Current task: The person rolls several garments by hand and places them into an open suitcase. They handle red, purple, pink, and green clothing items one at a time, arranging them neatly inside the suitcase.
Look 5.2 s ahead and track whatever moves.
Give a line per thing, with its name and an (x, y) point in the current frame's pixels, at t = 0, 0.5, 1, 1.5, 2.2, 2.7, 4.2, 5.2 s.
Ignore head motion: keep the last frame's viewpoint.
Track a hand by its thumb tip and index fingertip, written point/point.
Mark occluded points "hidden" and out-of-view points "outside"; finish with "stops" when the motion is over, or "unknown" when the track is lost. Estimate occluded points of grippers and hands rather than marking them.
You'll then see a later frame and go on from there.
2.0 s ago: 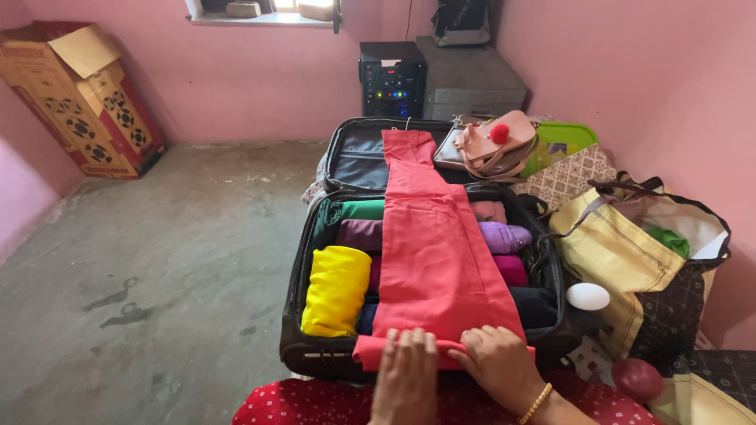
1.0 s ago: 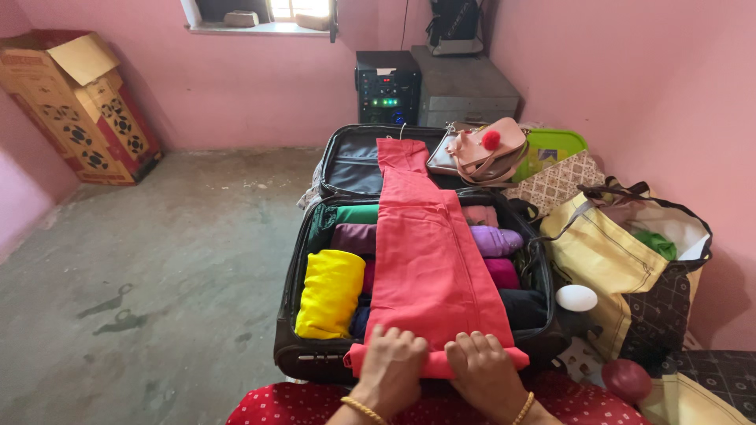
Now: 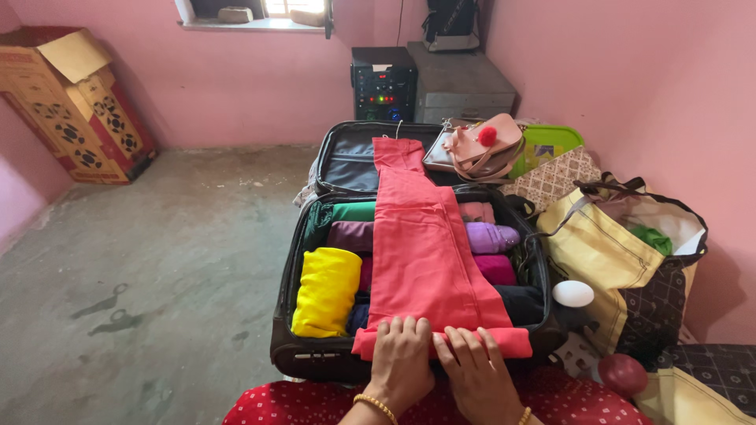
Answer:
coral red garment: (425, 254) (425, 253) (420, 255) (417, 266) (421, 271) (416, 269) (412, 268) (418, 276)
left hand: (423, 356)/(423, 336) (371, 347)/(374, 332) (418, 344)/(415, 319) (378, 365)/(379, 345) (418, 358)/(417, 345) (374, 353)/(374, 332) (411, 357)/(399, 315) (396, 355)/(394, 320)
right hand: (450, 368)/(440, 333) (458, 348)/(447, 330) (457, 347)/(450, 316) (448, 356)/(440, 343) (447, 370)/(443, 342) (436, 357)/(429, 336) (414, 326)/(437, 326) (428, 339)/(450, 340)

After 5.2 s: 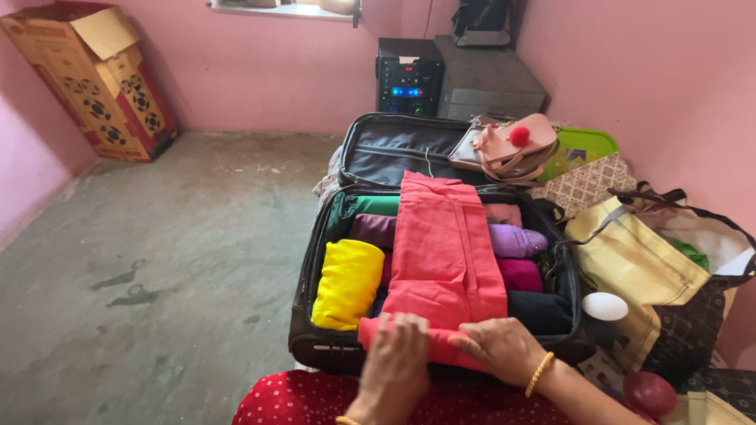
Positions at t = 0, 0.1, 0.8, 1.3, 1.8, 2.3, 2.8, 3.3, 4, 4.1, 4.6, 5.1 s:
coral red garment: (444, 276) (447, 277) (448, 277) (452, 284) (451, 286) (452, 283) (451, 289) (455, 289) (447, 291) (447, 292) (452, 291) (449, 297)
left hand: (418, 355)/(418, 319) (430, 356)/(431, 322) (417, 344)/(419, 320) (431, 362)/(429, 325) (438, 366)/(438, 337) (410, 367)/(402, 330) (432, 375)/(433, 353) (405, 363)/(398, 325) (411, 367)/(411, 335) (401, 375)/(394, 334) (434, 355)/(435, 332) (435, 368)/(435, 333)
right hand: (452, 341)/(473, 344) (451, 333)/(461, 338) (464, 345)/(455, 324) (478, 352)/(468, 344) (463, 371)/(458, 338) (457, 369)/(461, 339) (452, 380)/(451, 348) (465, 368)/(454, 339) (462, 364)/(453, 342) (469, 370)/(456, 345) (460, 368)/(455, 332) (455, 366)/(451, 340)

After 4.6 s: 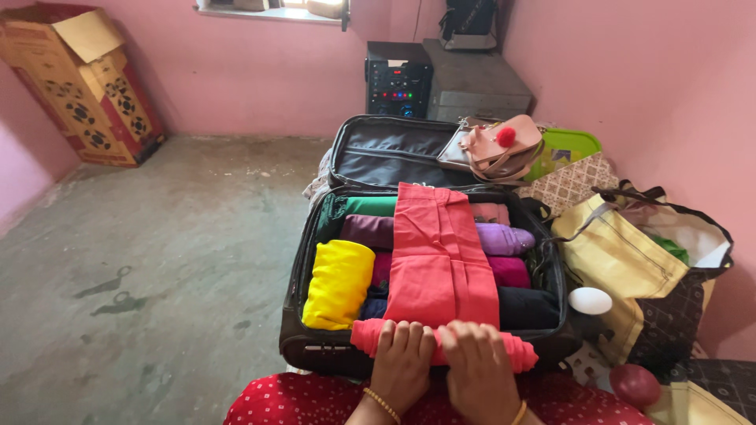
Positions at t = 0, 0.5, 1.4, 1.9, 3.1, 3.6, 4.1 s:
coral red garment: (442, 287) (440, 294) (445, 292) (445, 292) (440, 300) (445, 314) (449, 319)
left hand: (426, 352)/(426, 329) (427, 363)/(426, 330) (402, 353)/(400, 323) (425, 344)/(423, 318) (422, 360)/(417, 314) (436, 370)/(434, 341) (439, 357)/(437, 337)
right hand: (451, 363)/(446, 327) (447, 361)/(442, 336) (462, 354)/(447, 327) (453, 355)/(445, 312) (454, 348)/(439, 320) (444, 375)/(446, 332) (447, 377)/(450, 346)

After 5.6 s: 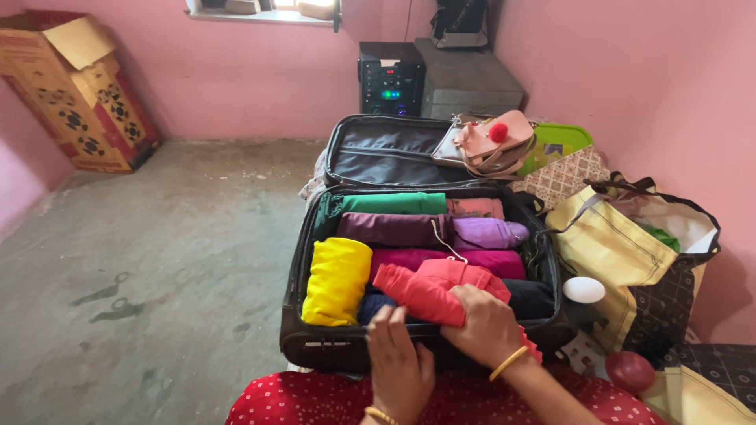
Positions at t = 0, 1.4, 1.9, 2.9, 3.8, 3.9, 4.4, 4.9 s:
coral red garment: (446, 297) (460, 316) (471, 284) (489, 258) (486, 262) (485, 264) (475, 260) (469, 265)
left hand: (421, 346)/(402, 307) (472, 378)/(424, 305) (424, 323)/(423, 284) (465, 276)/(473, 265) (475, 273)/(477, 249) (474, 277)/(474, 257) (490, 267)/(473, 244) (493, 278)/(477, 251)
right hand: (443, 324)/(450, 296) (461, 312)/(437, 318) (489, 271)/(479, 255) (521, 261)/(510, 247) (532, 276)/(519, 262) (522, 269)/(516, 264) (485, 271)/(481, 242) (495, 278)/(492, 250)

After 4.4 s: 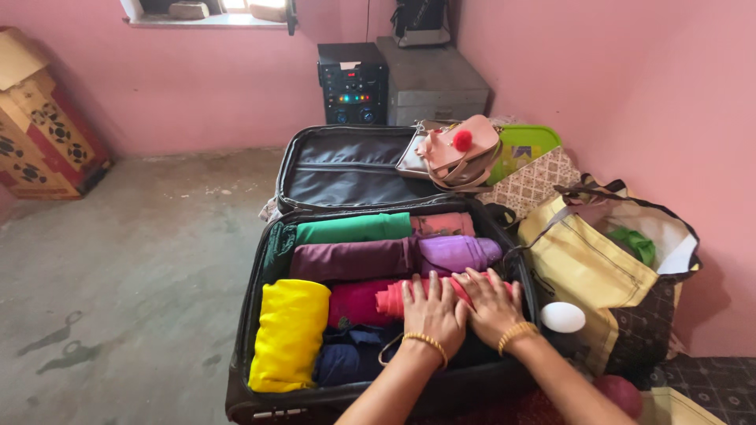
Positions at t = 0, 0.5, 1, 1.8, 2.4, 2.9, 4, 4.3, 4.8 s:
coral red garment: (449, 295) (439, 301) (447, 305) (449, 305) (448, 300) (484, 302) stops
mauve purple garment: (594, 214) (594, 214) (594, 214) (616, 217) outside outside (357, 264) (372, 287) (399, 327)
left hand: (465, 305)/(446, 277) (469, 317)/(450, 284) (521, 318)/(498, 277) (517, 321)/(498, 274) (528, 308)/(490, 263) (632, 306)/(543, 203) (405, 372)/(389, 334) (386, 418)/(374, 392) outside/(397, 410)
right hand: (461, 304)/(455, 271) (472, 314)/(468, 281) (637, 282)/(633, 284) (609, 229)/(618, 238) outside outside (428, 264)/(437, 244) (414, 315)/(433, 310) (455, 367)/(462, 350)

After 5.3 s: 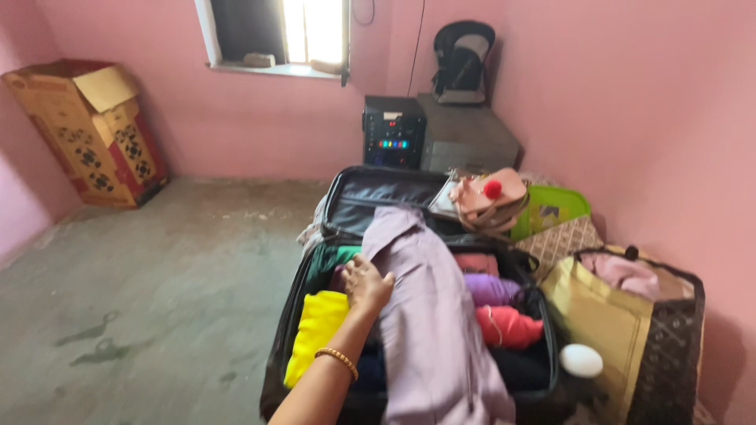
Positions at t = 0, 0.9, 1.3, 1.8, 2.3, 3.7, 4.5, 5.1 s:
mauve purple garment: (428, 319) (413, 256) (409, 262) (422, 308) (419, 322) (426, 310) (412, 305) (409, 306)
left hand: (392, 273)/(354, 256) (383, 188)/(363, 167) (406, 340)/(387, 323) outside/(450, 409) outside outside/(427, 395) outside/(418, 410) (417, 414)/(413, 394)
right hand: (461, 356)/(452, 351) (395, 312)/(406, 301) (420, 291)/(408, 293) (454, 375)/(432, 394) outside/(480, 417) (439, 422)/(439, 403) outside/(428, 405) (423, 410)/(423, 392)

